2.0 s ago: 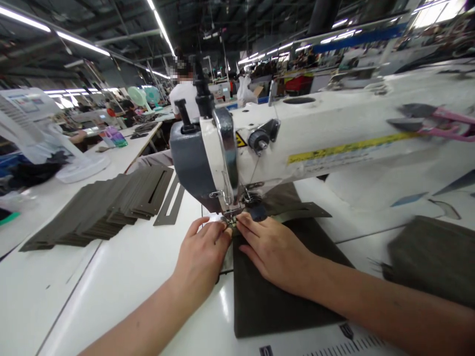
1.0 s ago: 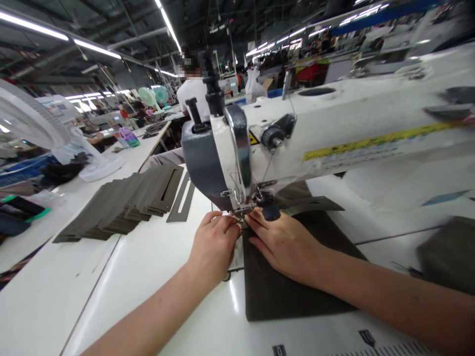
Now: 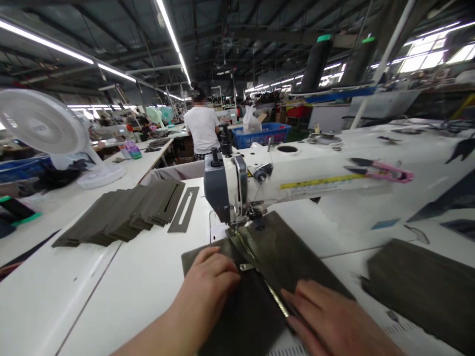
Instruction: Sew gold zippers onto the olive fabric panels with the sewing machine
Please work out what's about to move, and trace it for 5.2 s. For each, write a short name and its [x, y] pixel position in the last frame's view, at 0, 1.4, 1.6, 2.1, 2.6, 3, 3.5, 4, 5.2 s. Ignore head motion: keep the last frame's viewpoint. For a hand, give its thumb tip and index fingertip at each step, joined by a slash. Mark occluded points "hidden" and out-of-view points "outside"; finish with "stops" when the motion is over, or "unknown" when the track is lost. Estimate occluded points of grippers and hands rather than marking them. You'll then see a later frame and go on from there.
olive fabric panel with gold zipper and slotted trim: [266, 279] [267, 291] [267, 286] [280, 260] [277, 286] [281, 289] [282, 291] [278, 291] [276, 285]
left hand: [236, 273]/[246, 277] [253, 264]/[263, 258] [244, 243]/[254, 243] [236, 237]/[237, 239] [232, 282]/[247, 267] [236, 270]/[247, 258] [235, 269]/[246, 259] [232, 261]/[237, 243] [232, 260]/[244, 247]
right hand: [297, 294]/[285, 288] [292, 257]/[289, 277] [258, 325]/[252, 327] [244, 289]/[247, 278] [264, 227]/[261, 223] [280, 211]/[275, 218] [282, 218]/[284, 219] [250, 254]/[242, 238] [249, 252]/[240, 236]

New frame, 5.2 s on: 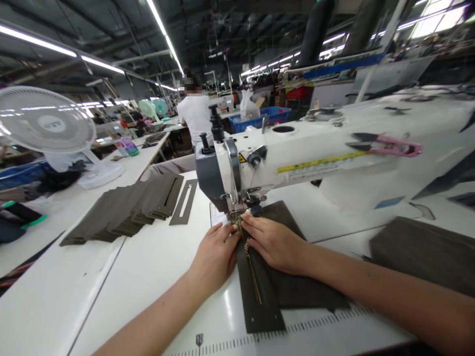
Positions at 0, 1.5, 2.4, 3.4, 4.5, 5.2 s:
olive fabric panel with gold zipper and slotted trim: [276, 269] [274, 248] [264, 226] [263, 233] [258, 212] [263, 215]
left hand: [232, 248]/[244, 235] [237, 254]/[246, 246] [229, 241]/[241, 233] [232, 245]/[238, 235] [234, 246]/[236, 233] [232, 240]/[240, 239]
right hand: [248, 240]/[239, 224] [258, 284]/[243, 272] [249, 257]/[237, 247] [244, 216]/[247, 220] [245, 230]/[248, 240] [250, 243]/[238, 236]

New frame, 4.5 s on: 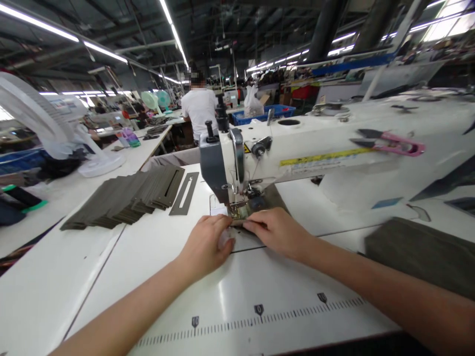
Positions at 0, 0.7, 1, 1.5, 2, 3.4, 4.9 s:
olive fabric panel with gold zipper and slotted trim: [258, 206] [262, 209] [259, 204] [260, 207] [256, 206] [257, 205] [277, 237]
left hand: [232, 238]/[236, 226] [231, 231]/[239, 231] [232, 226]/[237, 226] [231, 232]/[236, 232] [230, 219]/[235, 222] [229, 218]/[232, 222] [238, 254]/[237, 261]
right hand: [244, 222]/[247, 232] [248, 235]/[237, 228] [245, 227]/[235, 222] [247, 230]/[237, 225] [243, 214]/[233, 218] [242, 217]/[237, 222] unknown

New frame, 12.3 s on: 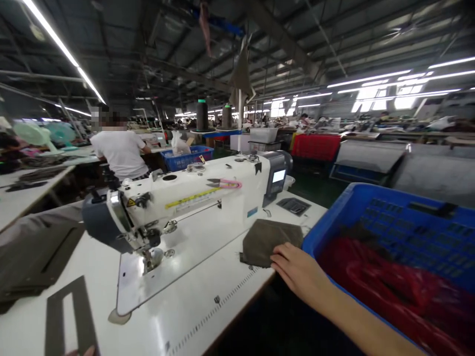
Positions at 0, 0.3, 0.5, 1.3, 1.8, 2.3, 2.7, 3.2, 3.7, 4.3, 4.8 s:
olive fabric panel with gold zipper: [271, 242] [243, 286] [202, 322] [216, 308] [214, 298] [207, 301] [207, 315] [203, 311] [207, 290] [207, 290] [201, 292]
right hand: [274, 262]/[270, 265] [231, 273]/[230, 281] [190, 301]/[190, 311] [205, 263]/[212, 264] [209, 251]/[215, 246] [202, 245]/[201, 234] [169, 269]/[189, 267] [157, 277]/[173, 268] [206, 240]/[212, 239] [204, 242]/[206, 234] [179, 299]/[172, 273]

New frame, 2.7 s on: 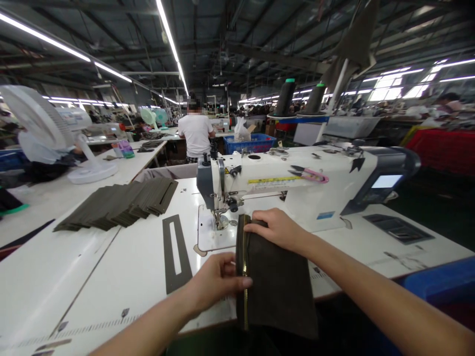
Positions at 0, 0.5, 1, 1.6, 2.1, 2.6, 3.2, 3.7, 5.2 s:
olive fabric panel with gold zipper: [275, 277] [261, 273] [264, 260] [266, 260] [262, 258] [258, 260] [255, 257] [257, 256] [257, 249]
olive slotted trim strip: [176, 250] [176, 250] [176, 250] [176, 250] [176, 250] [176, 250] [176, 250] hidden [232, 251]
left hand: [260, 286]/[254, 271] [231, 298]/[227, 248] [244, 296]/[234, 236] [243, 298]/[234, 232] [241, 301]/[235, 236] [238, 282]/[232, 278] [169, 210]/[175, 203] unknown
right hand: [243, 228]/[256, 233] [224, 231]/[234, 230] [266, 219]/[272, 221] [266, 220]/[268, 214] [241, 255]/[236, 233] [238, 257]/[233, 236] [236, 256]/[230, 232] [237, 247]/[229, 233] [230, 250]/[225, 228]

